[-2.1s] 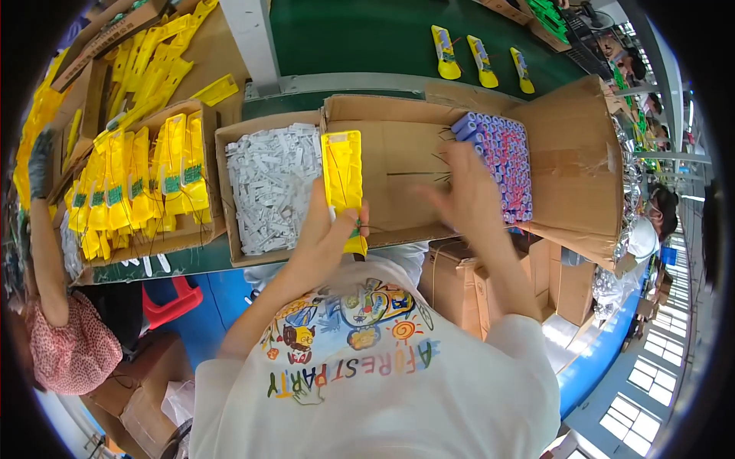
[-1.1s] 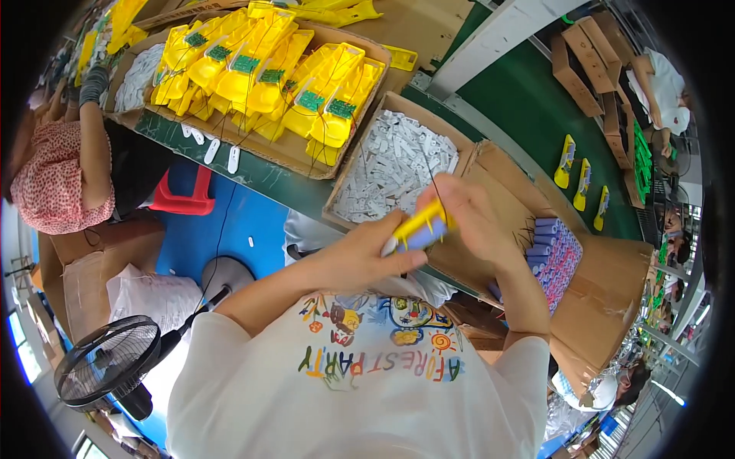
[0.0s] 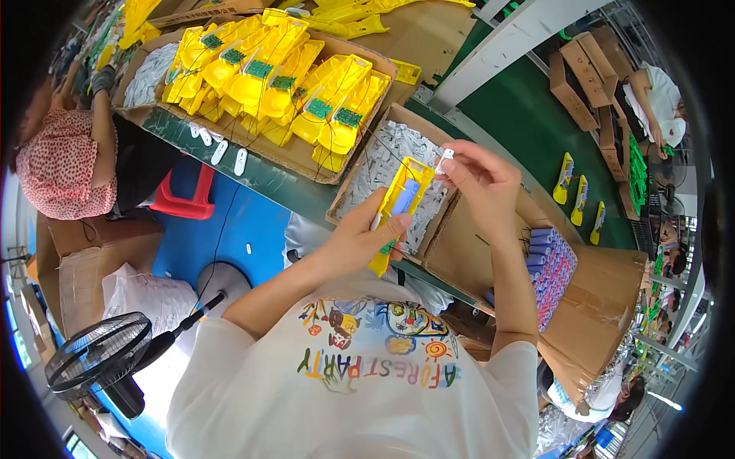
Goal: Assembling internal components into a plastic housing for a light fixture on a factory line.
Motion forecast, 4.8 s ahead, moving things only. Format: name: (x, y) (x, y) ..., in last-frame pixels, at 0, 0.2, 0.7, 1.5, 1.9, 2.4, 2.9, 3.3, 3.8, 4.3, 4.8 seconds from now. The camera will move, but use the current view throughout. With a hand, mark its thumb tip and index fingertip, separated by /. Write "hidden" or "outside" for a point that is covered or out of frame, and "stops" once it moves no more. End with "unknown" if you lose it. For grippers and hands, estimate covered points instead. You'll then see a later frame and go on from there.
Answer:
yellow plastic housing: (399, 212) (402, 214) (408, 212) (563, 169) stops
yellow plastic housing: (353, 112) (353, 112) (353, 112) (353, 112) (364, 87) (450, 197) (435, 211) (459, 233) (446, 231) (453, 229) (373, 187)
purple battery cell: (404, 199) (408, 201) (410, 206) (561, 160) stops
purple battery cell: hidden hidden hidden hidden hidden hidden hidden hidden hidden (461, 232) (376, 172)
small white plastic piece: (444, 161) (435, 165) (434, 180) hidden hidden hidden hidden hidden hidden hidden hidden
left hand: (409, 216)/(407, 209) (415, 220)/(412, 212) (420, 225)/(414, 207) (338, 131)/(333, 98) (402, 137)/(409, 94) (458, 227)/(465, 192) (450, 230)/(455, 203) (470, 245)/(475, 242) (464, 256)/(467, 240) (462, 260)/(464, 235) (395, 214)/(396, 183)
right hand: (446, 165)/(446, 141) (439, 165)/(437, 149) (435, 196)/(448, 207) (557, 121)/(559, 116) (467, 194)/(473, 166) (471, 219)/(481, 213) (461, 248)/(469, 245) (474, 254)/(477, 244) (523, 275)/(529, 268) (478, 252)/(474, 249) (401, 183)/(408, 186)

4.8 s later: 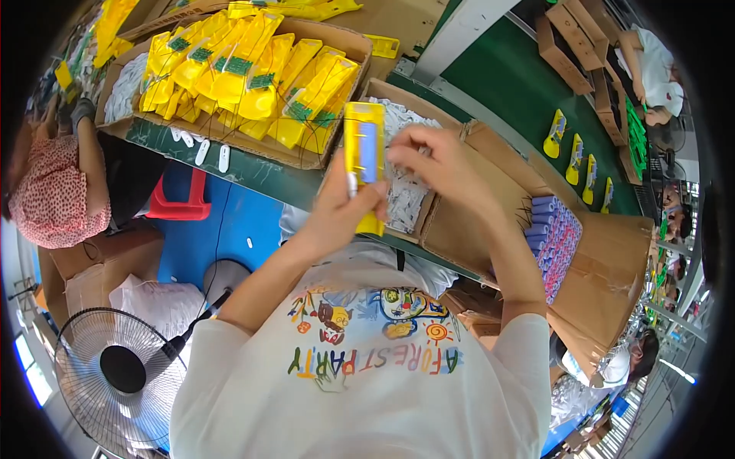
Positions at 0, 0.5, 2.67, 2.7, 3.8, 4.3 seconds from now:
yellow plastic housing: (365, 168) (393, 187) (556, 132) stops
yellow plastic housing: (310, 101) (310, 101) (310, 101) (311, 74) (445, 197) (449, 217)
purple battery cell: (369, 153) (401, 175) (559, 126) stops
left hand: (386, 194)/(384, 161) (406, 214)/(398, 180) (298, 110)/(297, 84) (290, 109)/(290, 80) (446, 216)/(452, 182) (445, 236)/(463, 212)
right hand: (390, 161)/(398, 163) (422, 154)/(419, 143) (565, 99)/(565, 97) (560, 100)/(561, 98) (452, 224)/(461, 224) (512, 273)/(521, 263)

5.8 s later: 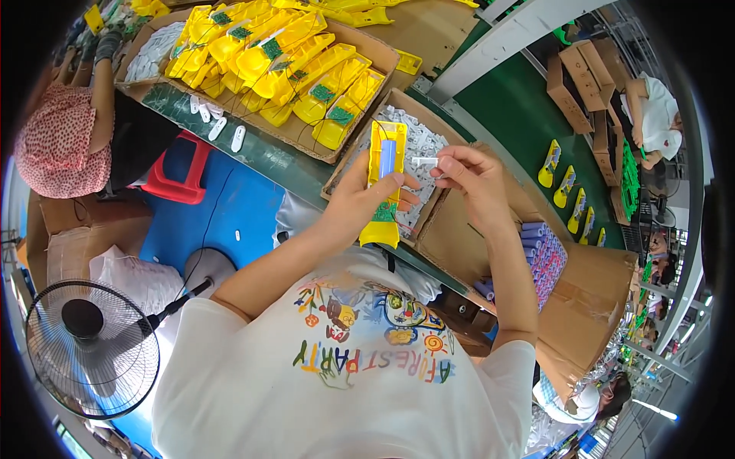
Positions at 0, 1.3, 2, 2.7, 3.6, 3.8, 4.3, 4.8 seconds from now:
yellow plastic housing: (385, 184) (421, 199) (427, 211) (448, 197) (538, 148) (555, 157) stops
yellow plastic housing: (330, 88) (330, 88) (330, 88) (330, 88) (336, 75) (343, 50) (418, 158) (448, 187)
purple battery cell: (388, 160) (429, 183) (437, 194) (452, 201) (544, 160) (559, 153) stops
small white plastic piece: (425, 162) (448, 155) (444, 171) hidden hidden hidden hidden hidden
left hand: (401, 171)/(399, 163) (440, 191)/(434, 174) (443, 206)/(443, 189) (454, 216)/(450, 191) (315, 88)/(323, 69) (327, 71)/(326, 49) (439, 183)/(432, 147) (442, 206)/(440, 173)
right hand: (442, 160)/(437, 153) (458, 164)/(459, 185) (449, 167)/(441, 161) (464, 174)/(458, 166) (536, 130)/(534, 120) (490, 203)/(491, 188) (459, 221)/(459, 200) (448, 199)/(456, 193)

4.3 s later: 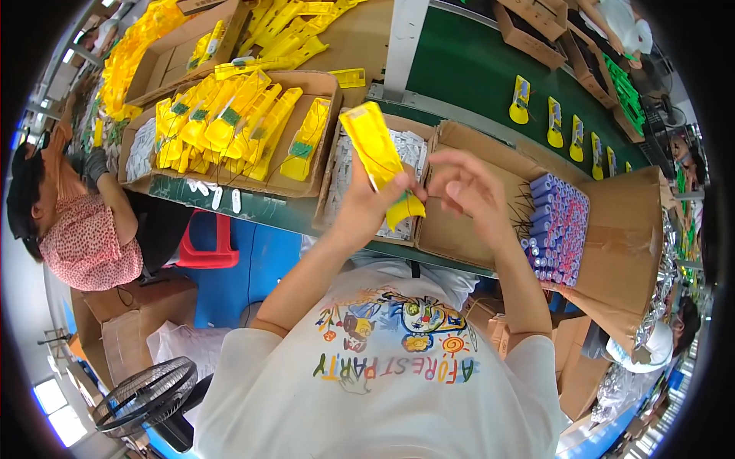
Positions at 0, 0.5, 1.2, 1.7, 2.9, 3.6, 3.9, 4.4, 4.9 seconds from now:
yellow plastic housing: (381, 163) (419, 178) (431, 196) (425, 198) (371, 210) (384, 206) (384, 201) (523, 77) (522, 101)
yellow plastic housing: (305, 139) (305, 139) (305, 139) (305, 139) (305, 139) (305, 139) (305, 139) (307, 127) (374, 157)
purple battery cell: hidden hidden hidden hidden (375, 190) (388, 190) (389, 191) (531, 67) (524, 94)
left hand: (407, 178)/(393, 147) (416, 199)/(409, 169) (423, 201)/(426, 190) (428, 219)/(432, 190) (374, 208)/(380, 191) (391, 208)/(392, 180) (393, 209)/(392, 181) (302, 133)/(298, 113) (385, 158)/(381, 132)
right hand: (435, 208)/(428, 187) (425, 190)/(429, 181) (448, 204)/(454, 204) (518, 252)/(525, 243) (403, 163)/(401, 154) (400, 148)/(402, 135) (408, 169)/(412, 163) (537, 48)/(536, 44) (422, 190)/(400, 189)

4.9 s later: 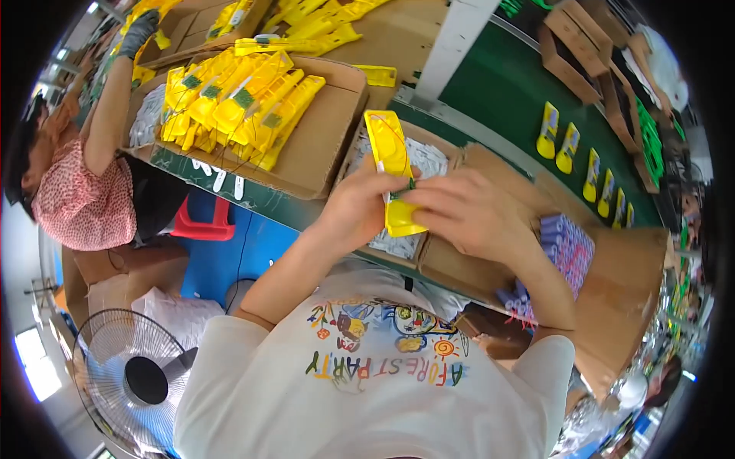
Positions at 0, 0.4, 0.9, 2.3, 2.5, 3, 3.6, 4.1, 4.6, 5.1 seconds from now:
yellow plastic housing: (394, 173) (421, 203) (438, 238) (351, 210) (370, 219) (385, 210) (408, 215) (548, 134) stops
yellow plastic housing: (250, 92) (250, 92) (250, 92) (250, 92) (250, 92) (250, 92) (250, 92) (250, 84) (394, 160) (424, 203)
purple battery cell: hidden hidden hidden (348, 190) (374, 198) (390, 194) (418, 198) (553, 128) stops
small white plastic piece: hidden hidden hidden (390, 166) (394, 159) (400, 162) (421, 162) hidden hidden hidden
left hand: (406, 179)/(406, 147) (423, 220)/(426, 183) (439, 262)/(451, 227) (360, 217)/(355, 182) (373, 214)/(380, 195) (391, 215)/(393, 192) (418, 221)/(426, 200) (248, 96)/(246, 79) (411, 184)/(412, 143) (422, 214)/(431, 192)
right hand: (437, 220)/(415, 214) (430, 235)/(433, 231) (551, 262)/(551, 263) (392, 168)/(393, 158) (396, 172)/(394, 159) (409, 175)/(416, 172) (432, 167)/(428, 155) (557, 109)/(553, 105) (439, 219)/(428, 198) (467, 227)/(476, 221)

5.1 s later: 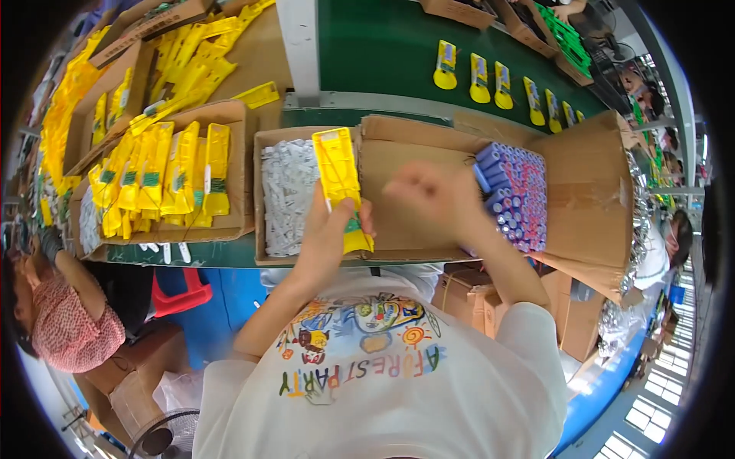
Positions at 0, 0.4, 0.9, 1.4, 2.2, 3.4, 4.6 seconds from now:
yellow plastic housing: (342, 189) (382, 206) (357, 208) (296, 207) (334, 201) (437, 67) (437, 67)
yellow plastic housing: (181, 169) (181, 169) (181, 169) (181, 169) (181, 169) (277, 180) (365, 210)
purple battery cell: hidden (413, 158) (373, 174) (300, 183) (344, 186) (438, 58) (438, 58)
left hand: (345, 200)/(347, 177) (384, 226)/(385, 203) (344, 225)/(350, 197) (278, 226)/(275, 201) (316, 217)/(316, 203) (290, 179)/(289, 154) (370, 237)/(369, 204)
right hand: (398, 194)/(405, 184) (422, 209)/(403, 197) (359, 217)/(323, 205) (320, 162)/(319, 151) (319, 171)/(321, 151) (337, 224)/(322, 226) (485, 234)/(487, 222)

